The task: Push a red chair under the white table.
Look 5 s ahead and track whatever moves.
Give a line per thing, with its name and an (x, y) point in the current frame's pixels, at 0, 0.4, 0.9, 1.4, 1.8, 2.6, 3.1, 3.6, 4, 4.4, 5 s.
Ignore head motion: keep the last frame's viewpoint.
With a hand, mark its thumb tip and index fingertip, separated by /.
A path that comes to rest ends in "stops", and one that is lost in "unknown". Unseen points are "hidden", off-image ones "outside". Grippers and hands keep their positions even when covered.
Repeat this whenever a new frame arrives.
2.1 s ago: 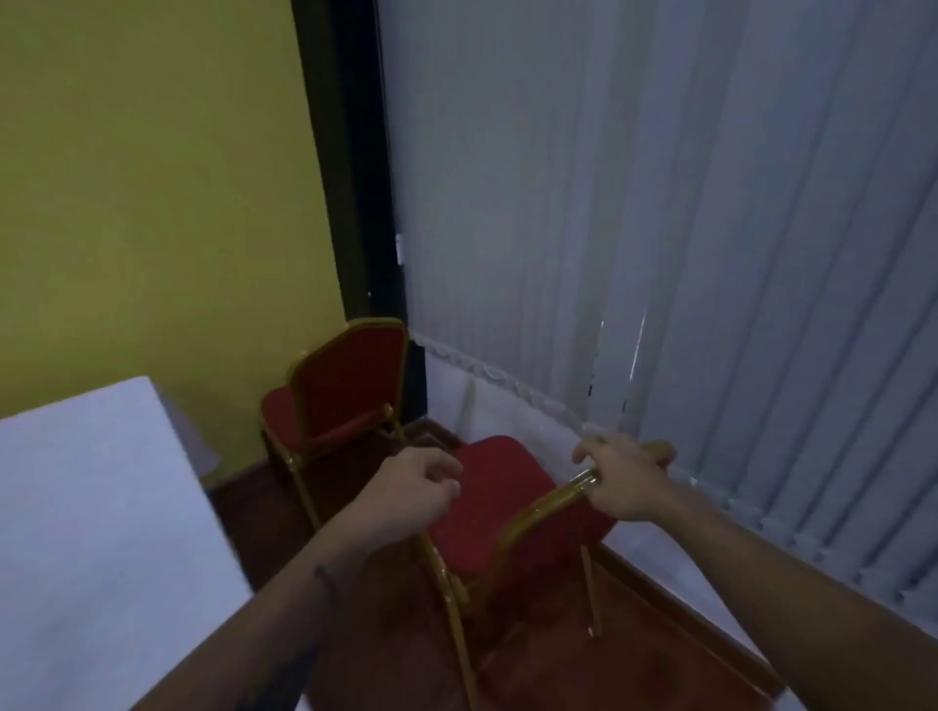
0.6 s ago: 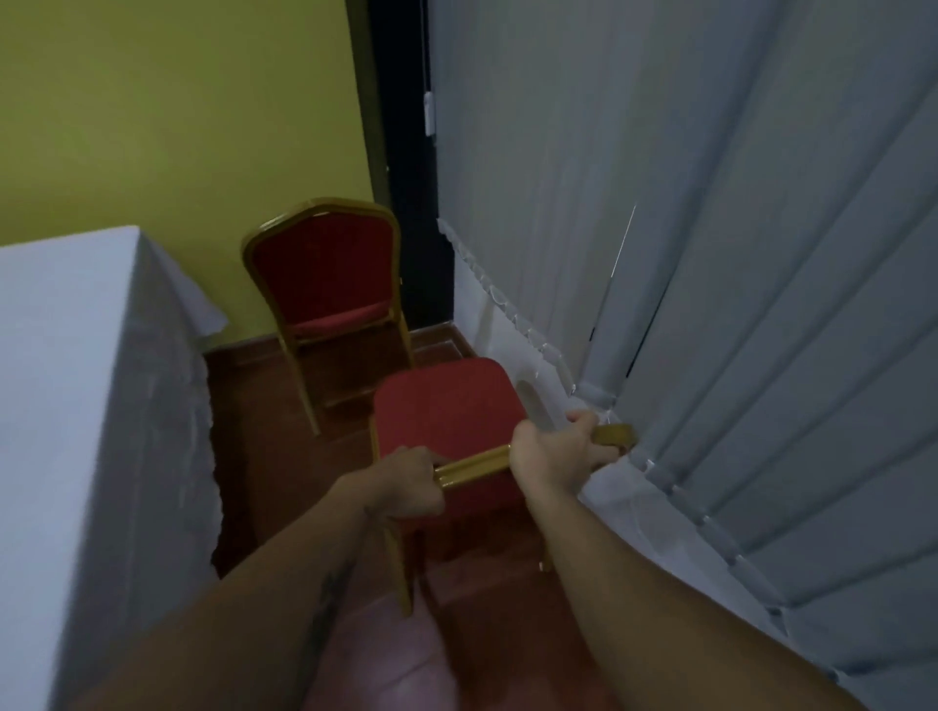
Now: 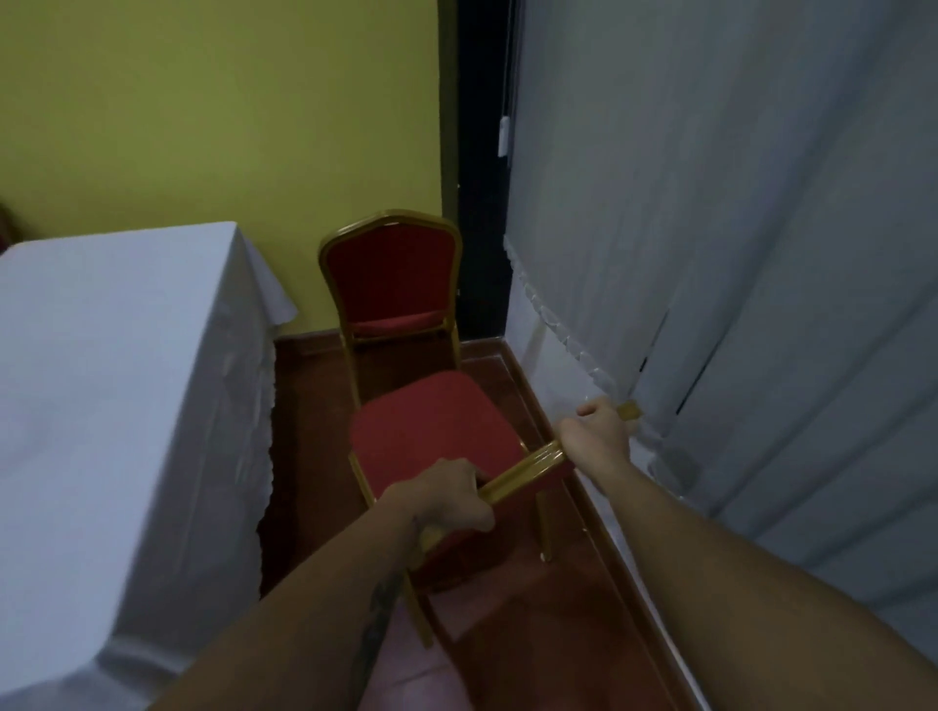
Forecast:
red chair with gold frame: (457, 457) (435, 451) (425, 453) (375, 477) (361, 471) (332, 481) (319, 465) (333, 434) (325, 442) (316, 449) (303, 461)
left hand: (490, 521)/(494, 507) (488, 489)/(479, 476) (520, 463)/(509, 459) (496, 461)/(478, 458) (478, 445)/(460, 449) (432, 433)/(411, 435) (413, 394)/(392, 399) (394, 281)/(381, 288) (387, 230)/(372, 212) (370, 238)/(370, 237) (383, 242)/(380, 243)
right hand: (563, 431)/(571, 416) (546, 389)/(602, 359) (546, 359)/(550, 358) (479, 357)/(487, 345) (459, 374)/(477, 334) (407, 360)/(415, 328) (374, 335)/(378, 306) (422, 252)/(408, 238) (453, 219)/(441, 208) (436, 235)/(425, 233) (446, 234)/(430, 244)

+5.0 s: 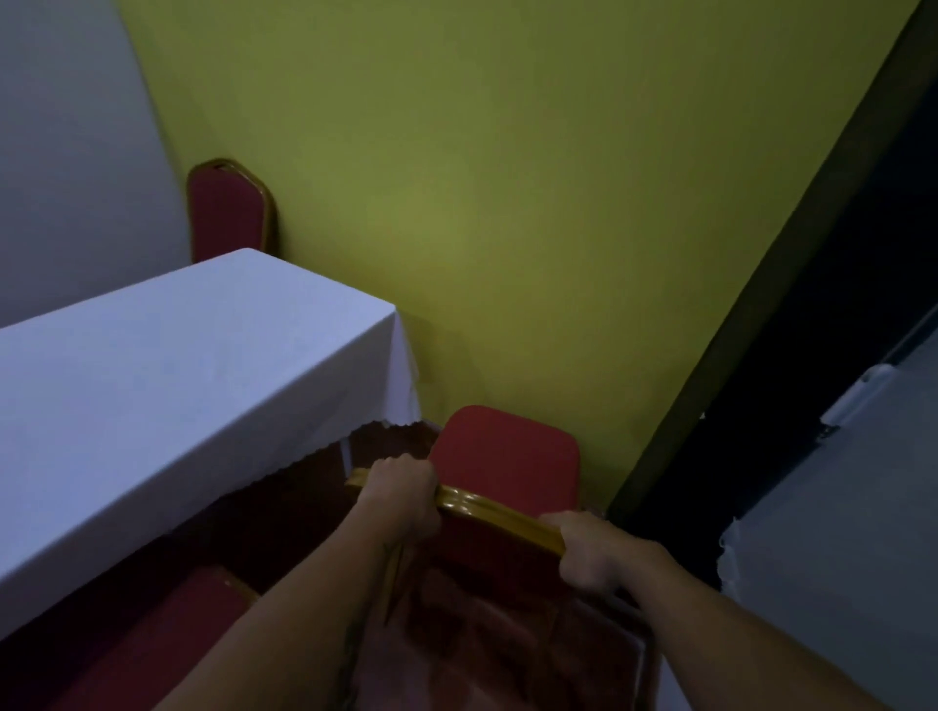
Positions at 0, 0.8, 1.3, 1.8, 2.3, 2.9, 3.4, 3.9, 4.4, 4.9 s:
red chair with gold frame: (169, 645) (169, 645) (169, 645) (169, 645) (169, 645) (169, 645) (169, 645) (180, 699) outside (214, 645)
red chair with gold frame: (495, 506) (440, 492) (423, 485) (388, 505) (353, 492) (342, 456) (341, 456) (367, 454) stops
left hand: (425, 507)/(426, 500) (413, 549)/(422, 532) (429, 540)/(428, 545) (472, 575)/(448, 558) (441, 511)/(426, 503) (399, 462)/(396, 455) (377, 465)/(375, 456) (215, 693)/(191, 658) outside outside
right hand: (557, 562)/(520, 550) (578, 485)/(583, 487) (527, 466)/(537, 470) (526, 453)/(527, 457) (472, 409)/(474, 411) (431, 371)/(431, 371) (420, 366)/(425, 370) (315, 491)/(279, 471) (176, 668)/(179, 632) outside

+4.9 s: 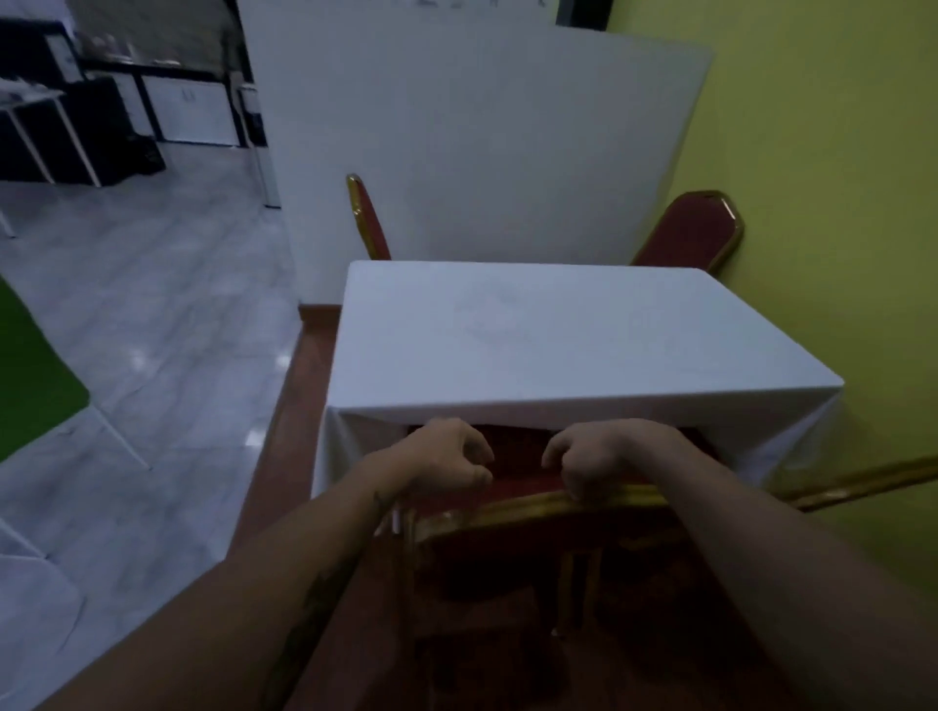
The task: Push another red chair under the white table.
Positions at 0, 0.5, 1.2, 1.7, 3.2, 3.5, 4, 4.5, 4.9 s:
red chair with gold frame: (369, 223) (369, 223) (369, 223) (375, 227) (394, 220) (406, 216) (402, 221) (399, 217) (406, 221)
left hand: (490, 477)/(491, 460) (286, 328)/(303, 325) (210, 189)/(225, 193) (291, 162)/(302, 166) (379, 173)/(373, 183) (397, 177)/(395, 184) (408, 172)/(414, 185) (412, 168)/(420, 178) (422, 167)/(435, 180)
right hand: (578, 488)/(546, 463) (380, 324)/(371, 313) (315, 214)/(322, 208) (343, 196)/(360, 196) (362, 198)/(365, 199) (371, 193)/(374, 194) (369, 181)/(378, 188) (375, 180)/(385, 189) (386, 183)/(401, 192)

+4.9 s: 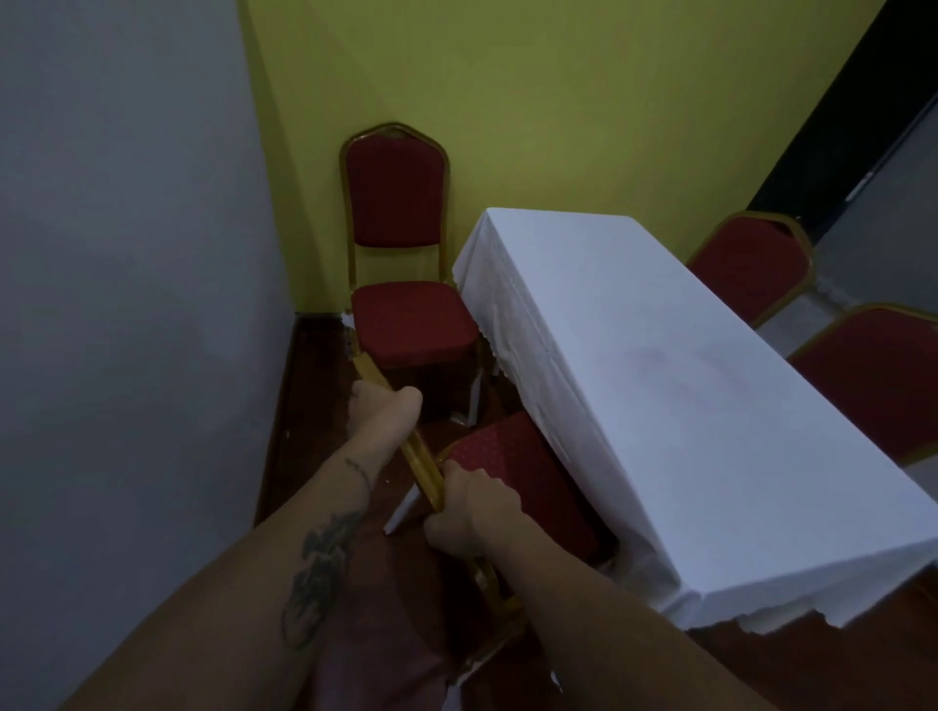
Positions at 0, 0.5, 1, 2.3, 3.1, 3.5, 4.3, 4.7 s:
red chair with gold frame: (484, 491) (503, 461) (510, 419) hidden hidden hidden hidden hidden
red chair with gold frame: (406, 279) (406, 279) (406, 279) (406, 279) (406, 279) (401, 240) (399, 258) (380, 274)
left hand: (411, 398)/(375, 394) (463, 391)/(411, 365) (472, 352)/(425, 318) (342, 159)/(349, 158) (357, 108)/(363, 108) (356, 125)/(357, 128) (337, 159)/(340, 157) (306, 171)/(312, 167)
right hand: (423, 523)/(443, 483) (464, 471)/(475, 449) (463, 421)/(475, 406) (399, 189)/(402, 191) (387, 129)/(392, 135) (374, 125)/(387, 136) (346, 133)/(370, 136) (323, 144)/(350, 148)

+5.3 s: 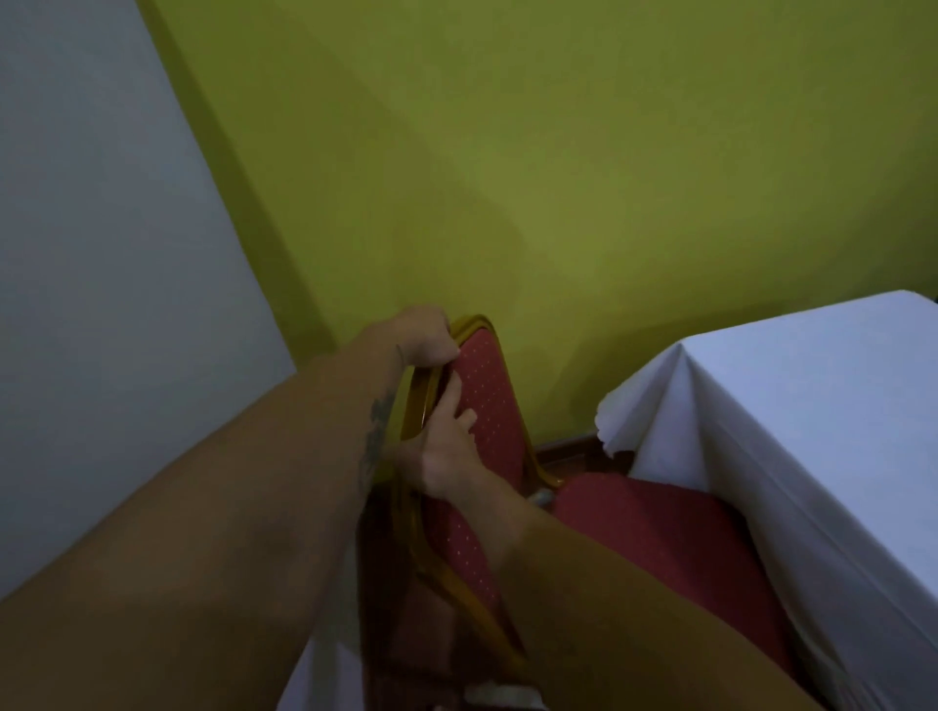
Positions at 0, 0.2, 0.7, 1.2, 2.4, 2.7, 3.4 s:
red chair with gold frame: (557, 520) (572, 558) (676, 676) outside (836, 681) outside outside
left hand: (455, 348)/(440, 350) (453, 377)/(436, 385) (509, 490)/(511, 508) (554, 519)/(558, 539) (742, 526)/(665, 488) (780, 541)/(708, 472) outside
right hand: (369, 449)/(454, 375) (373, 505)/(450, 403) (474, 684)/(517, 510) outside/(595, 589) outside/(853, 682) outside outside

